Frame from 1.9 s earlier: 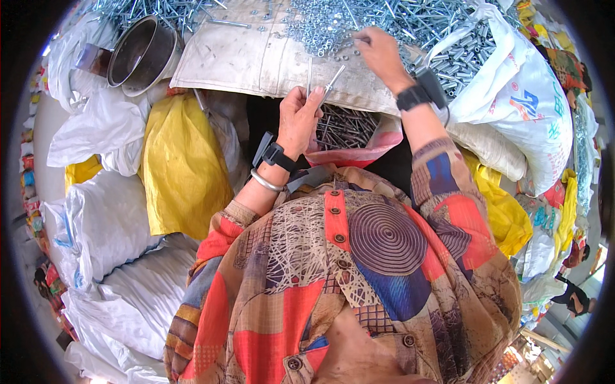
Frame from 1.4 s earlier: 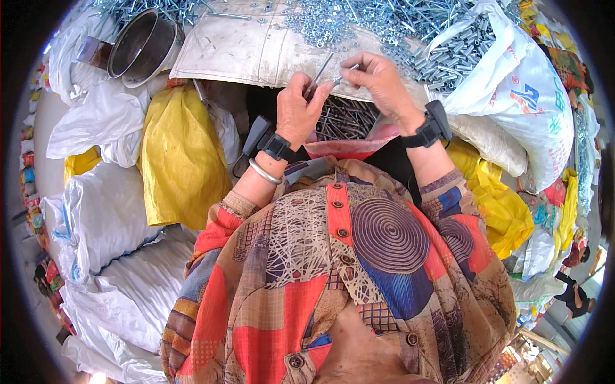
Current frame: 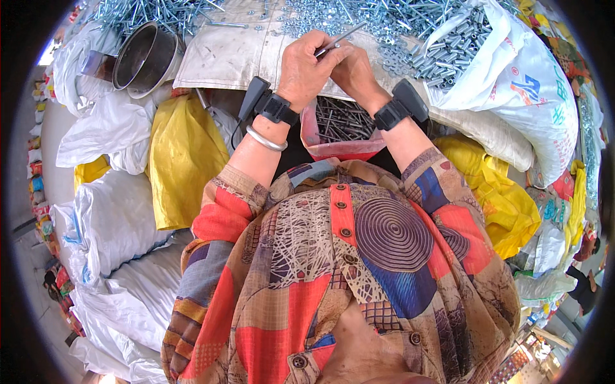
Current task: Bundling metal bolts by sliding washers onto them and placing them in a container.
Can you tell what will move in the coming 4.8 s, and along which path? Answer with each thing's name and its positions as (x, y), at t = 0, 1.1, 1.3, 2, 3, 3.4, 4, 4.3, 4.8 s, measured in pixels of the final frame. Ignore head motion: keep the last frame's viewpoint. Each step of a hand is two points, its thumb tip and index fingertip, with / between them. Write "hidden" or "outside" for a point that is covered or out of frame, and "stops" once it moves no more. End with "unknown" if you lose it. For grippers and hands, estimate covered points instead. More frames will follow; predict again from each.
long silver bolt: hidden (331, 65) (330, 65) (332, 65) (331, 102) hidden hidden hidden hidden
long silver bolt: (339, 39) (328, 37) (329, 36) (328, 37) (312, 60) (321, 66) (370, 99) (375, 113) (381, 108)
left hand: (349, 51)/(329, 50) (341, 46)/(318, 49) (340, 46)/(318, 50) (338, 46)/(319, 49) (334, 80)/(324, 86) (332, 83)/(323, 85) (365, 122)/(370, 122) (369, 137)/(374, 136) (374, 130)/(378, 135)
right hand: (318, 60)/(322, 46) (352, 48)/(347, 31) (349, 50)/(344, 32) (341, 56)/(334, 57) (328, 115)/(333, 118) (348, 98)/(356, 86) (417, 69)/(412, 63) (416, 69)/(411, 64) (418, 59)/(415, 49)

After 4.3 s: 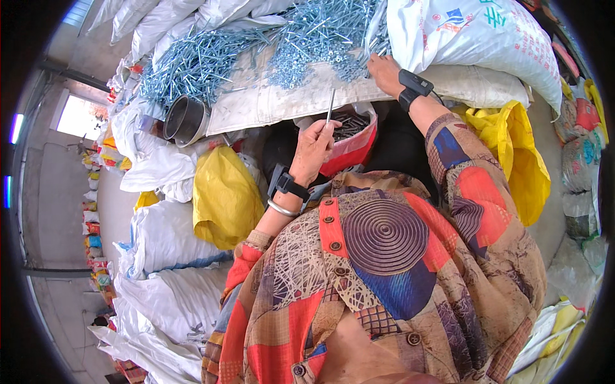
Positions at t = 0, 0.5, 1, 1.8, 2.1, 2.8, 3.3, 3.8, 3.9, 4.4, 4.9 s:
long silver bolt: (331, 108) (338, 104) (341, 105) (345, 103) (338, 102) (326, 103) (283, 91) (288, 93) (288, 93) (293, 92) (302, 95)
left hand: (332, 126)/(340, 126) (338, 122)/(347, 127) (340, 118)/(348, 122) (338, 123)/(339, 126) (329, 124)/(330, 125) (319, 123)/(321, 124) (276, 103)/(284, 104) (285, 107)/(289, 108) (287, 107)/(289, 109) (292, 106)/(293, 108) (299, 108)/(299, 107)
right hand: (377, 71)/(372, 69) (360, 59)/(357, 53) (353, 91)/(348, 84) (353, 82)/(356, 78) (347, 84)/(352, 79) (332, 90)/(334, 84) (352, 72)/(350, 67) (337, 66)/(339, 66) (328, 72)/(329, 69) (325, 77)/(322, 74) (306, 81)/(305, 76)

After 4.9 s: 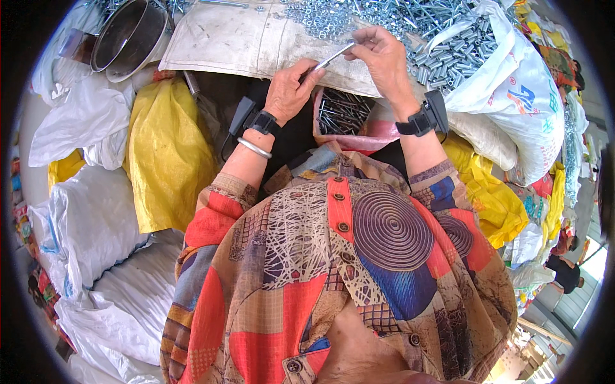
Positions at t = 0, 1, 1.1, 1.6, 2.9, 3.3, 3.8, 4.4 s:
long silver bolt: (333, 57) (329, 53) (328, 52) (327, 48) (351, 69) (362, 42) (354, 47) (345, 53)
left hand: (321, 72)/(317, 67) (321, 70)/(315, 68) (321, 70)/(315, 68) (319, 66)/(314, 64) (346, 80)/(335, 79) (348, 46)/(336, 36) (358, 39)/(362, 32) (354, 37)/(342, 32)
right hand: (353, 45)/(352, 36) (351, 27)/(346, 22) (350, 27)/(347, 23) (350, 34)/(344, 29) (378, 54)/(373, 51) (373, 34)/(367, 35) (345, 53)/(351, 47) (324, 55)/(334, 31)

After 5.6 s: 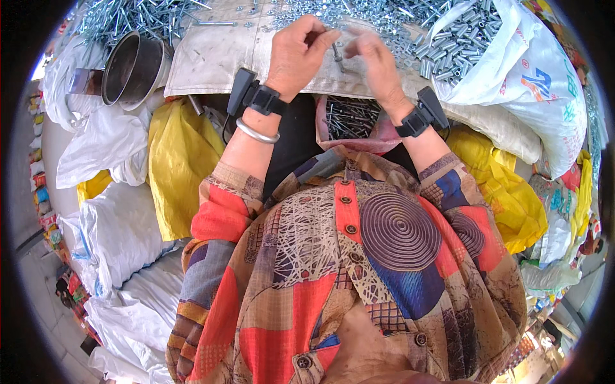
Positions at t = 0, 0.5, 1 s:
long silver bolt: (337, 54) (336, 76) hidden
left hand: (337, 36)/(324, 39) (336, 57)/(323, 67) (336, 76)/(333, 84)
right hand: (362, 38)/(350, 32) (337, 90)/(338, 95) (337, 102)/(336, 97)

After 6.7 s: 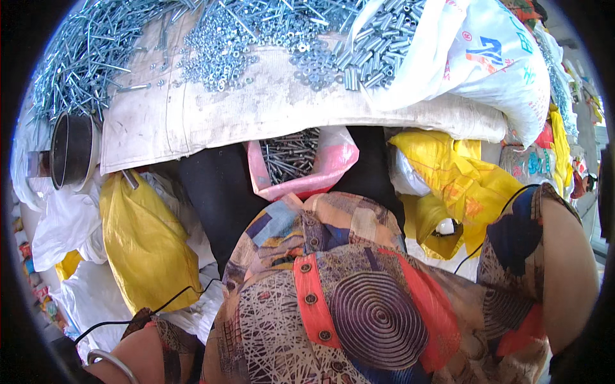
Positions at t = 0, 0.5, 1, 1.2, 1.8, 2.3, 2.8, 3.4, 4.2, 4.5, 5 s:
bunch of long silver bolts: hidden hidden hidden hidden hidden hidden hidden (233, 0) outside (221, 16) (195, 41)
right hand: (508, 305)/(536, 247) (522, 278)/(546, 212) (512, 206)/(518, 131) (414, 86)/(404, 42) (394, 69)/(395, 53) (314, 97)/(314, 88) (312, 101)/(312, 90) (312, 98)/(315, 90) (314, 94)/(316, 87) stops

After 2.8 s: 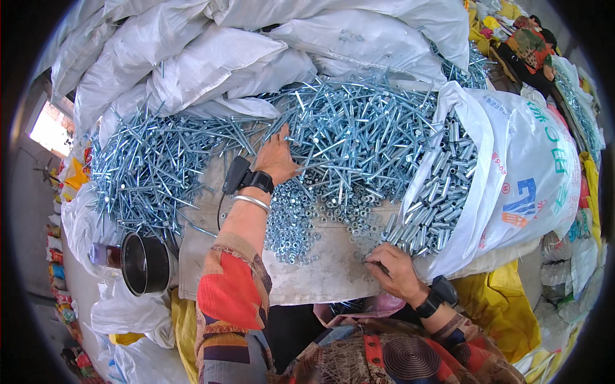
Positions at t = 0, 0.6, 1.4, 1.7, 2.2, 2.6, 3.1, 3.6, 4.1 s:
bunch of long silver bolts: hidden (292, 141) (287, 141) (284, 162) (262, 188) (224, 206) (235, 222) (225, 220) (235, 247)
left hand: (300, 168)/(283, 126) (296, 167)/(283, 141) (294, 169)/(284, 157) (283, 180)/(279, 176) (261, 200)/(251, 196) (233, 215)/(233, 222) (245, 227)/(245, 225) (233, 236)/(244, 227) (255, 262)/(235, 233)
right hand: (370, 267)/(370, 260) (370, 265)/(372, 260) (372, 261)/(373, 256) (373, 259)/(374, 255) (372, 258)/(374, 254) (364, 267)/(371, 254) (247, 234)/(258, 200) (210, 246)/(210, 197) (223, 259)/(219, 247)

